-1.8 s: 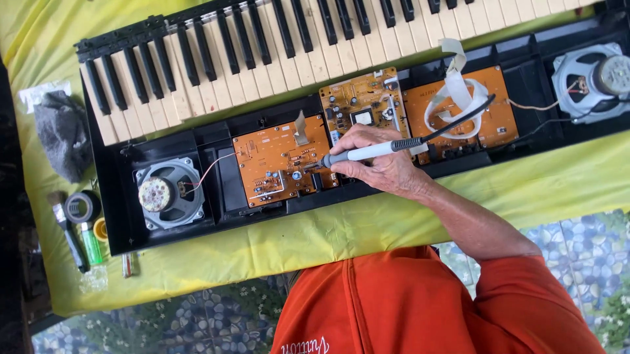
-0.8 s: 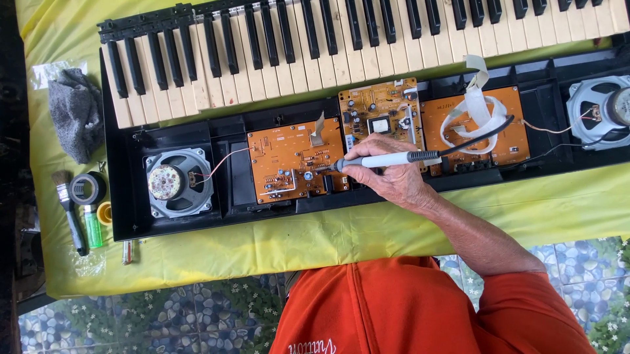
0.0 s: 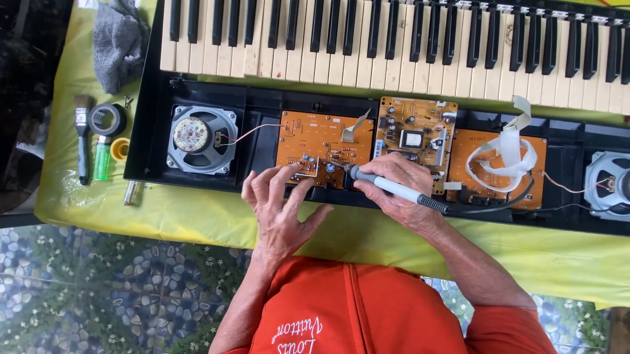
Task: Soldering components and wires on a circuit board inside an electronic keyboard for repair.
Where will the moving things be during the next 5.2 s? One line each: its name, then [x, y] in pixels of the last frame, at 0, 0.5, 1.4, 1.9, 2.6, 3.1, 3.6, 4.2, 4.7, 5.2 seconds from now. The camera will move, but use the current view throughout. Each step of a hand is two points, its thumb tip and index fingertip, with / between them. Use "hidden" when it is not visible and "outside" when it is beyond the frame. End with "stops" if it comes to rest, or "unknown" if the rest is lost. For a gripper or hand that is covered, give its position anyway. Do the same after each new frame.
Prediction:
white and grey soldering iron: [389, 186] [389, 196] [384, 191] [386, 179] [368, 177] [335, 173] [333, 162] [324, 160] stops
left hand: [327, 201]/[311, 182] [332, 200]/[314, 184] [327, 200]/[309, 188] [328, 200]/[301, 182] [326, 200]/[287, 173] [327, 200]/[288, 172] [326, 200]/[288, 172] [326, 200]/[289, 173] [328, 201]/[280, 170] [328, 201]/[279, 170]
right hand: [358, 178]/[360, 167] [354, 182]/[361, 178] [354, 178]/[359, 175] [355, 166]/[361, 166] [330, 178]/[328, 162] [306, 162]/[314, 172] [297, 148]/[317, 163] [287, 150]/[312, 163] [290, 146]/[312, 161] [290, 145]/[310, 161]

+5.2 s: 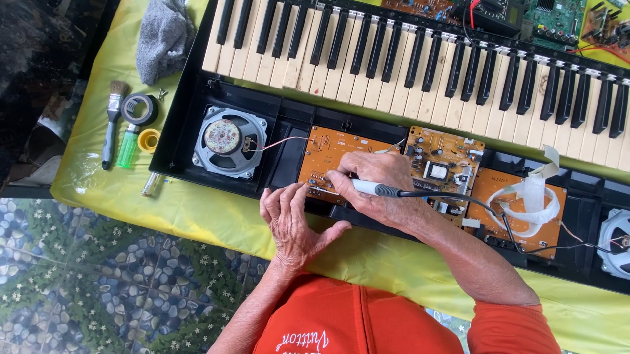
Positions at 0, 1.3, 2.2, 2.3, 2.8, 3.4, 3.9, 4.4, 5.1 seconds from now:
white and grey soldering iron: [362, 186] [343, 180] [345, 168] [346, 167] [347, 167] [347, 171] [346, 173] [349, 170] [361, 175]
right hand: [331, 167]/[347, 184] [314, 164]/[336, 182] [314, 155]/[337, 171] [313, 154]/[337, 170] [314, 153]/[334, 171] [315, 156]/[333, 173] [315, 156]/[334, 174] [318, 153]/[338, 173] [330, 160]/[342, 175]

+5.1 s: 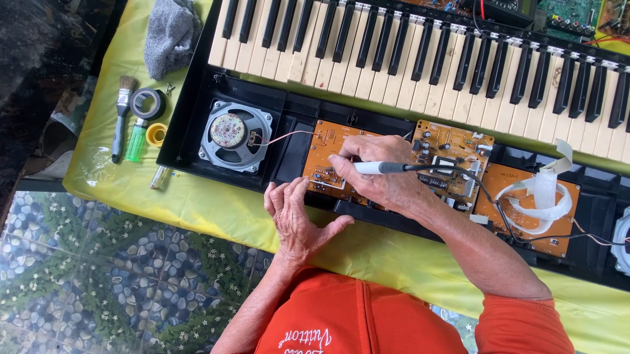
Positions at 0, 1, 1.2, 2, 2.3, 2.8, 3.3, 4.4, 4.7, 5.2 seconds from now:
white and grey soldering iron: [364, 168] [384, 231] [374, 236] [360, 254] [360, 258] [358, 247] [385, 221] [385, 210] [399, 200] [412, 200]
left hand: [352, 220]/[307, 179] [318, 207]/[310, 189] [319, 209]/[310, 190] [310, 208]/[312, 190] [310, 208]/[312, 190] [302, 206]/[299, 188] [299, 209]/[304, 196] [296, 208]/[305, 198] [314, 213]/[309, 189] [345, 214]/[339, 196]
right hand: [333, 153]/[345, 169] [358, 236]/[353, 219] [350, 234]/[346, 220] [342, 242]/[338, 233] [339, 247]/[335, 235] [343, 233]/[333, 224] [354, 221]/[354, 205] [352, 209]/[352, 198] [366, 200]/[368, 193] [382, 192]/[383, 187]

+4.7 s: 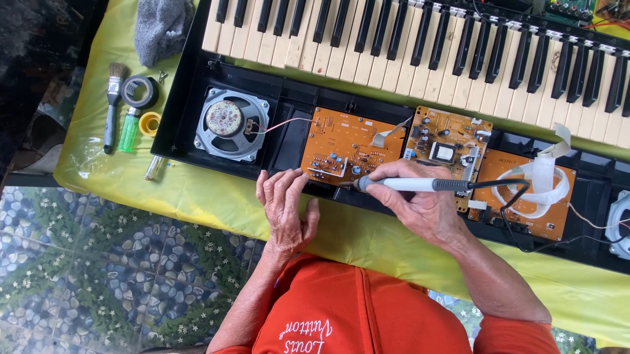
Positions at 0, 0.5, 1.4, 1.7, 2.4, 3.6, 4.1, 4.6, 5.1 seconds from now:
white and grey soldering iron: [402, 184] [415, 183] [426, 192] [428, 191] [441, 188] [436, 230] [426, 226] [433, 208] [481, 204]
left hand: [315, 199]/[310, 175] [346, 199]/[340, 182] [349, 201]/[349, 187] [350, 201]/[349, 187] [349, 201]/[348, 187] [350, 200]/[349, 186] [350, 201]/[348, 185] [352, 201]/[349, 185] [378, 205]/[375, 188]
right hand: [368, 184]/[370, 177] [384, 176]/[385, 171] [393, 182]/[394, 177] [395, 183]/[397, 178] [406, 179]/[405, 179] [403, 215]/[404, 218] [396, 211]/[397, 216] [402, 195]/[404, 201] [444, 204]/[448, 188]

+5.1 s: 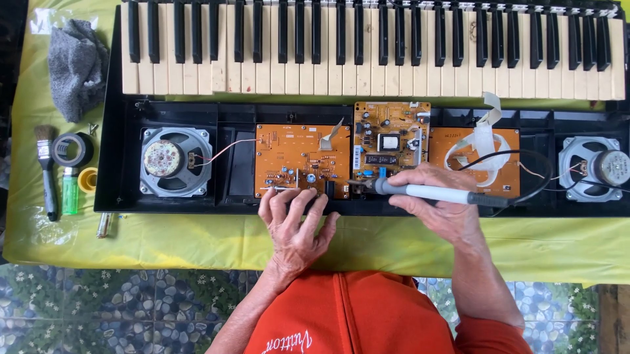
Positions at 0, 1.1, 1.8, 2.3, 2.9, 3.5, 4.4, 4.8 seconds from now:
white and grey soldering iron: [423, 192] [406, 198] [422, 209] [427, 208] [438, 213] [409, 209] [398, 184] [483, 184]
left hand: [333, 212]/[326, 197] [345, 215]/[332, 198] [344, 215]/[331, 198] [346, 216]/[333, 199] [365, 212]/[354, 198] [367, 212]/[358, 194] [367, 212]/[357, 196] [362, 199]/[357, 189]
right hand: [390, 199]/[389, 183] [376, 187]/[381, 191] [389, 193]/[395, 205] [397, 189]/[402, 201] [407, 192]/[412, 203] [375, 191]/[388, 200] [371, 188]/[375, 178] [427, 176]/[431, 171]

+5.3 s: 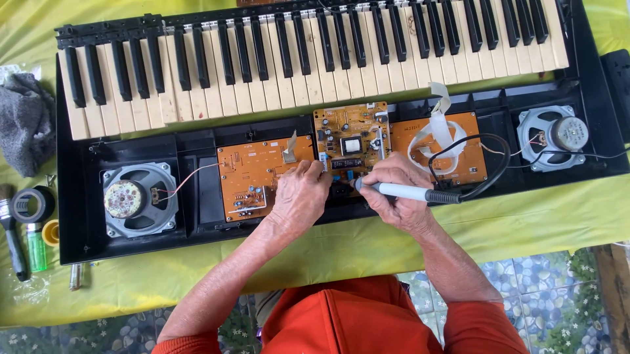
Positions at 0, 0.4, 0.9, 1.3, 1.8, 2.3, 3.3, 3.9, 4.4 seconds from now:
white and grey soldering iron: [396, 190] [387, 182] [406, 179] [413, 186] [437, 204] [457, 186] [425, 217] [429, 220] [407, 213]
yellow solder wire spool: [51, 233] [51, 233] [51, 233] [51, 233] [51, 233] [20, 259] [322, 236] [325, 233] [289, 240]
left hand: [325, 181]/[324, 184] [326, 180]/[325, 180] [327, 182]/[325, 180] [333, 190]/[331, 183] [28, 248]/[39, 223] [53, 257]/[44, 249] [334, 253]/[323, 239] [334, 250]/[329, 231] [311, 250]/[296, 229]
right hand: [358, 186]/[364, 180] [350, 181]/[355, 174] [367, 173]/[371, 172] [379, 175]/[383, 176] [405, 177]/[406, 191] [431, 162]/[426, 167] [388, 206]/[387, 190] [387, 198]/[387, 178] [366, 206]/[351, 186]

